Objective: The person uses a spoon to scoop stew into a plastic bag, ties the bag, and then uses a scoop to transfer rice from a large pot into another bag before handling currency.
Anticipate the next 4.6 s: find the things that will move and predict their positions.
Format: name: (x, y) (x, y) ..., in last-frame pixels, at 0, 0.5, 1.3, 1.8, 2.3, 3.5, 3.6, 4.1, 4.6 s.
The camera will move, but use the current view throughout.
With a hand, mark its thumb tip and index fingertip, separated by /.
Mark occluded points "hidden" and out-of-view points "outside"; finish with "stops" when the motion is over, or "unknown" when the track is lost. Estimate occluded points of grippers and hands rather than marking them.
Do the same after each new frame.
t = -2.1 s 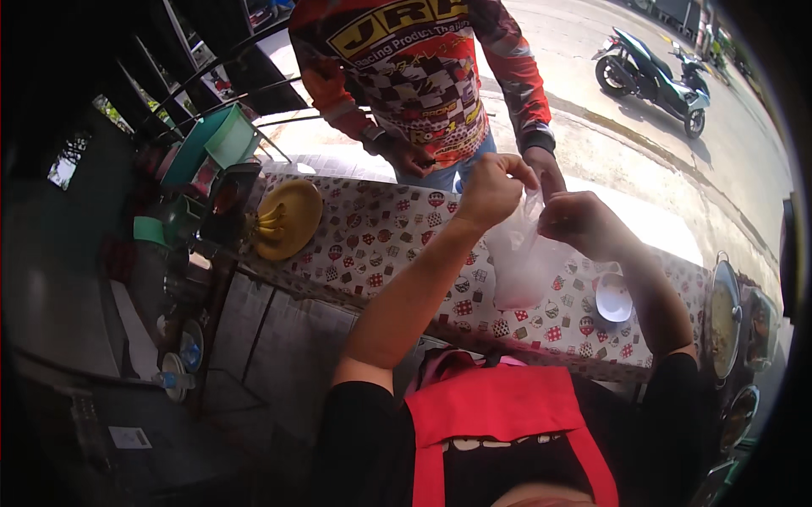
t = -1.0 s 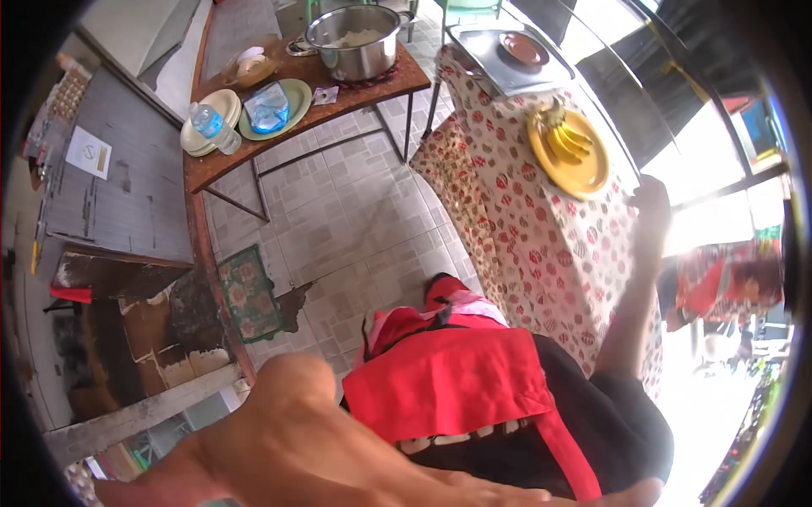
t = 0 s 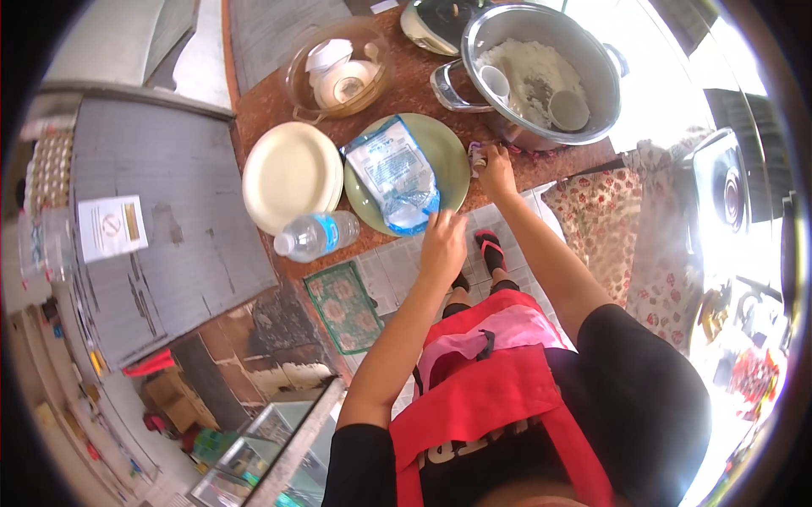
purple banknote: (478, 157) (501, 147) (501, 157) (548, 174) (559, 197) (517, 201) (524, 200) (630, 210) outside
left hand: (463, 229)/(465, 219) (478, 177)/(473, 175) (470, 186)/(467, 178) (484, 190)/(482, 176) (483, 178)/(478, 171) (498, 207)/(506, 203) (513, 223)/(518, 221) (524, 118)/(530, 114) (500, 112)/(493, 111)
right hand: (477, 163)/(482, 151) (485, 175)/(488, 163) (495, 172)/(507, 170) (536, 187)/(533, 187) (545, 208)/(544, 212) (499, 202)/(496, 201) (505, 207)/(501, 204) (618, 206)/(616, 212) outside

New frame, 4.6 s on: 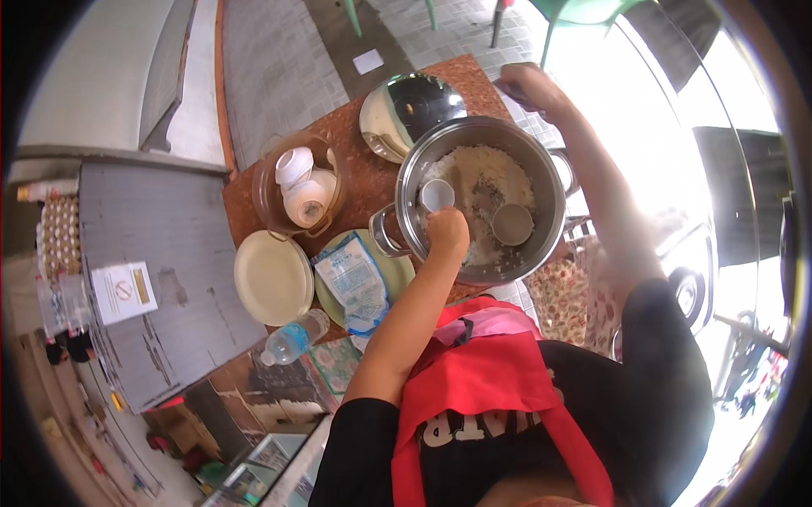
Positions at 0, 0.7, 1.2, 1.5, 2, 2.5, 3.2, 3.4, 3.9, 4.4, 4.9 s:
purple banknote: (510, 89) (436, 125) (431, 63) (485, 49) (521, 196) (565, 119) (557, 129) (557, 137) (569, 134) (563, 156) (571, 150)
shiny steel pot lid: (411, 114) (416, 114) (414, 63) (440, 60) (484, 194) (530, 112) (517, 127) (521, 133) (528, 134) (523, 155) (539, 142)
white plastic measuring cup: (436, 195) (460, 168) (476, 177) (319, 166) (311, 178) (320, 170) stops
beige rice paddle: (464, 219) (464, 219) (464, 219) (464, 219) hidden hidden (461, 227) (465, 222) (479, 205) (307, 185) (313, 213)
left hand: (451, 219)/(445, 217) (464, 190)/(462, 183) (462, 201)/(451, 194) (309, 196)/(304, 193) (336, 200)/(332, 197) (473, 173)/(468, 172) (474, 173)/(471, 168) (486, 178)/(482, 177) (468, 212)/(466, 207) (308, 236)/(300, 223) (493, 205)/(503, 200)
right hand: (500, 80)/(501, 91) (422, 106)/(425, 105) (433, 47)/(436, 42) (505, 32)/(490, 14) (529, 179)/(533, 172) (590, 102)/(584, 92) (564, 95)/(576, 100) (568, 104)/(571, 105) (578, 114)/(579, 107) (578, 136)/(569, 128) (603, 133)/(582, 119)

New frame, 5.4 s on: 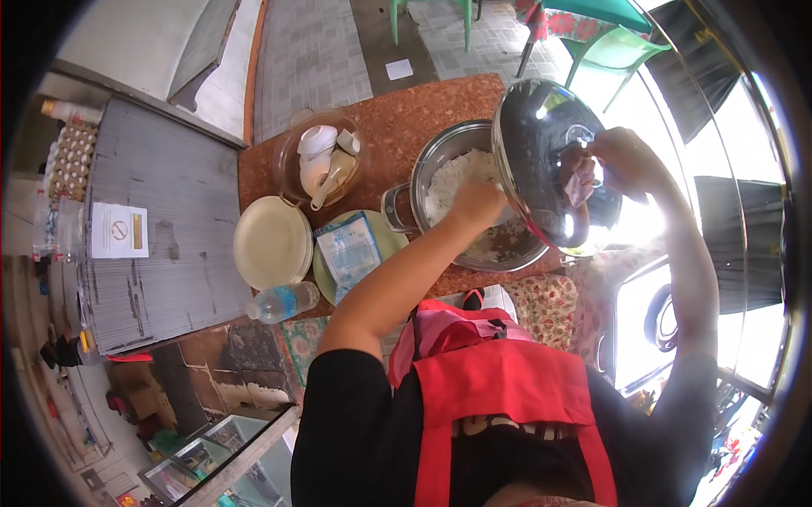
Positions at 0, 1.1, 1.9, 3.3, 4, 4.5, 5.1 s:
purple banknote: (580, 181) (511, 205) hidden (133, 412) (143, 439) (149, 453) (152, 449)
shiny steel pot lid: (556, 166) (499, 192) hidden hidden hidden hidden hidden
white plastic measuring cup: (502, 210) (341, 142) hidden hidden hidden hidden hidden
blue and white plastic packet: (349, 256) (349, 256) (315, 340) (141, 416) (139, 432) (145, 442) (138, 437)
green plastic basket with coins: hidden hidden hidden (133, 461) (161, 462) stops
left hand: (498, 203)/(496, 203) (337, 169)/(320, 162) (286, 314)/(274, 305) (134, 413)/(136, 411) (145, 442)/(147, 440) (153, 455)/(153, 451) (152, 450)/(151, 451)
right hand: (597, 154)/(599, 154) (516, 180)/(525, 184) (386, 366)/(396, 356) (129, 417)/(133, 410) (154, 451)/(156, 452) (146, 450)/(149, 456) (161, 456)/(161, 453)

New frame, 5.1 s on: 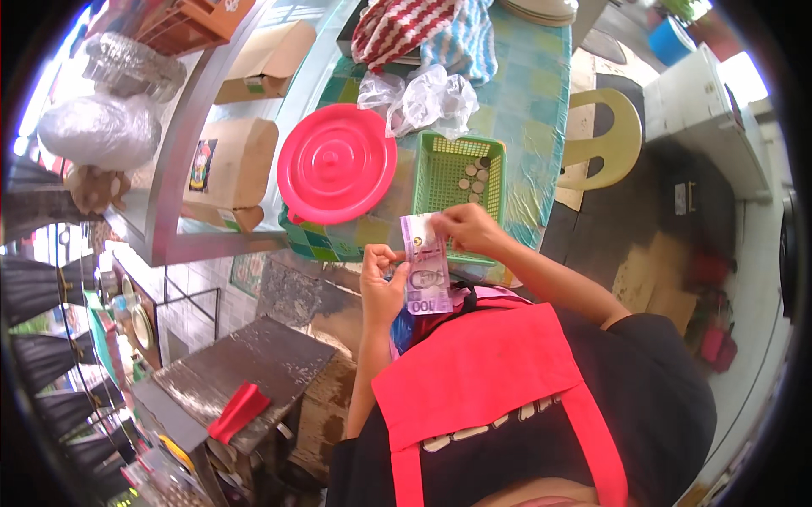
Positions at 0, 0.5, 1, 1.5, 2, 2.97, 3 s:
purple banknote: (425, 264) (456, 272) (444, 226) (444, 244) (460, 206) hidden hidden
blue and white plastic packet: (401, 330) (436, 316) (428, 306) (408, 306) (397, 248) (424, 355) (423, 359)
green plastic basket with coins: (459, 190) (459, 198) (466, 200) (480, 194) (529, 213) (476, 183) (477, 182)
left hand: (406, 262)/(399, 263) (435, 273)/(435, 255) (428, 249)/(415, 251) (430, 248)/(441, 221) (456, 207)/(459, 195) (416, 311)/(408, 310) (418, 314)/(410, 313)
right hand: (434, 224)/(440, 232) (496, 191)/(512, 180) (507, 188)/(517, 180) (524, 184)/(529, 182) (573, 202)/(572, 194) (504, 169)/(506, 140) (506, 168)/(509, 139)

